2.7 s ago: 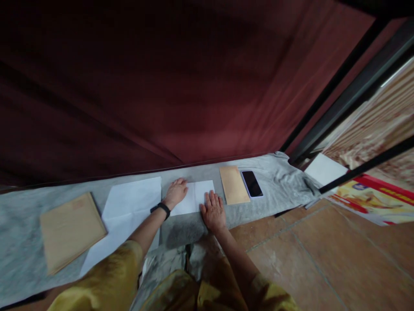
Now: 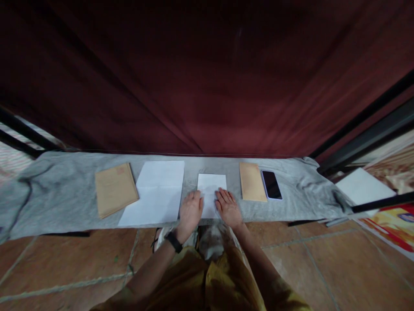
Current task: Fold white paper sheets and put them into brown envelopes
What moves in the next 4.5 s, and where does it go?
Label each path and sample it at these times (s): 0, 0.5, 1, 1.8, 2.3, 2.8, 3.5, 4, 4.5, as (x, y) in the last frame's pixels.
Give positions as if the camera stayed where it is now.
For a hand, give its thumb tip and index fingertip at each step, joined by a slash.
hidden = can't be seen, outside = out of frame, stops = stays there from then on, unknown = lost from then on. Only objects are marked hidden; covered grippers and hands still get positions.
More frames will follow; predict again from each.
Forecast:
left hand: (202, 199)/(201, 193) (207, 191)/(203, 180) (204, 222)/(208, 206) (201, 210)/(204, 210) (198, 193)/(199, 196) (199, 189)/(199, 191) (199, 189)/(198, 191) (198, 188)/(197, 189) (199, 188)/(195, 188)
right hand: (217, 202)/(215, 193) (217, 203)/(216, 193) (220, 207)/(217, 199) (228, 211)/(223, 211) (229, 196)/(226, 197) (228, 191)/(227, 194) (227, 186)/(228, 188) stops

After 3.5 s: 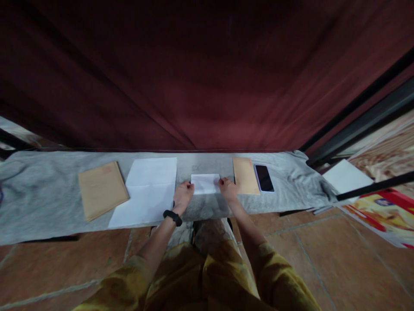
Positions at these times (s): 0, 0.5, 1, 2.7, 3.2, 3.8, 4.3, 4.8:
folded white paper sheet: (206, 184) (206, 184) (205, 183) (205, 184) (203, 186) (200, 175) (208, 188) (207, 190)
left hand: (192, 186)/(192, 188) (192, 184)/(190, 186) (192, 184)/(189, 185) (202, 191)/(197, 180) (208, 197)/(205, 185) (186, 176)/(196, 172) (193, 190)/(192, 189) (194, 193)/(193, 193)
right hand: (221, 182)/(222, 184) (221, 179)/(222, 181) (220, 180)/(221, 181) (218, 188)/(221, 180) (217, 187)/(215, 187) (219, 182)/(214, 182) (222, 190)/(219, 190) (205, 196)/(206, 186)

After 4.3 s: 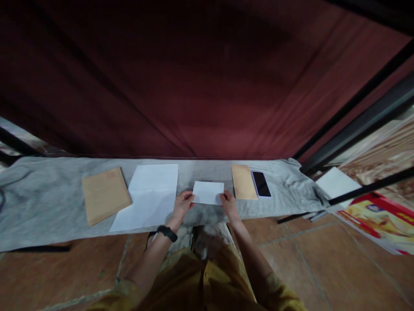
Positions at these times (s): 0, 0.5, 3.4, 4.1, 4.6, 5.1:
left hand: (195, 194)/(193, 194) (195, 198)/(194, 198) (209, 201)/(201, 189) (208, 201)/(204, 189) (197, 205)/(191, 195) (195, 201)/(192, 196)
right hand: (222, 195)/(219, 195) (206, 201)/(206, 192) (206, 250)/(205, 264) (209, 205)/(211, 193) (212, 204)/(214, 193) (211, 204)/(215, 193)

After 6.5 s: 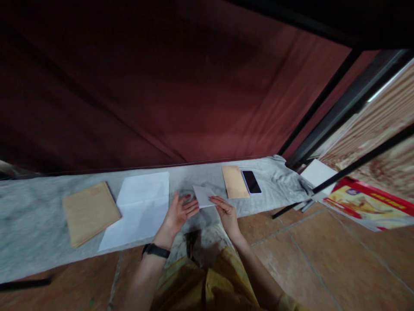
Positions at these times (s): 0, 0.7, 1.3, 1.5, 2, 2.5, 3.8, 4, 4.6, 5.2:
folded white paper sheet: (205, 196) (201, 210) (206, 207) (205, 206) (205, 205) (199, 204) (200, 202) (199, 204) stops
left hand: (180, 192)/(191, 197) (196, 204)/(195, 197) (198, 210)/(195, 211) (197, 209)/(193, 211) (198, 207)/(197, 206) (190, 194)/(190, 199) (191, 204)/(184, 207) (188, 204)/(182, 207) (181, 197)/(183, 202) (189, 203)/(187, 203)
right hand: (215, 206)/(210, 202) (214, 206)/(211, 203) (218, 201)/(216, 199) (219, 199)/(216, 198) (218, 201)/(215, 200) (212, 204)/(210, 203) (217, 193)/(213, 190) (217, 196)/(214, 196) (215, 212)/(211, 207) (209, 210)/(209, 209)

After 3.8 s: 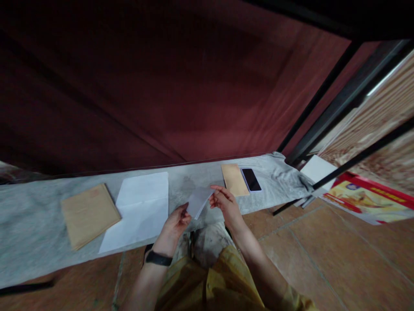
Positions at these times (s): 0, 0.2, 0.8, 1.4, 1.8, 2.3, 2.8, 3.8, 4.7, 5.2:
left hand: (190, 204)/(184, 207) (187, 204)/(182, 207) (180, 198)/(182, 202) (188, 203)/(187, 203) (185, 204)/(185, 198) (206, 211)/(204, 199) (207, 211)/(201, 198) (139, 228)/(132, 215) (200, 216)/(201, 205) (197, 216)/(197, 205)
right hand: (216, 192)/(212, 189) (216, 195)/(213, 195) (215, 211)/(210, 207) (208, 209)/(208, 208) (210, 205)/(212, 206) (210, 204)/(213, 203) (210, 201)/(214, 195) (211, 204)/(213, 200) (216, 201)/(213, 196) (198, 205)/(200, 196)

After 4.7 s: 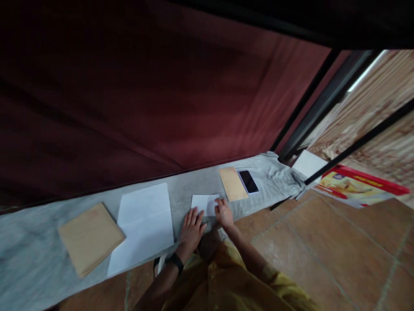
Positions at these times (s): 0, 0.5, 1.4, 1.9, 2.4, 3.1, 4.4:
brown envelope: (91, 237) (91, 237) (91, 237) (91, 237) (91, 237) (92, 236) (74, 243)
left hand: (204, 224)/(204, 212) (201, 223)/(200, 212) (200, 214)/(202, 203) (201, 210)/(200, 199) (203, 210)/(200, 200) (102, 255)/(93, 247) (78, 258)/(58, 275)
right hand: (218, 207)/(215, 201) (201, 213)/(202, 204) (206, 210)/(208, 199) (208, 209)/(208, 199) (214, 199)/(212, 198) (214, 207)/(215, 203) (214, 208)/(215, 203)

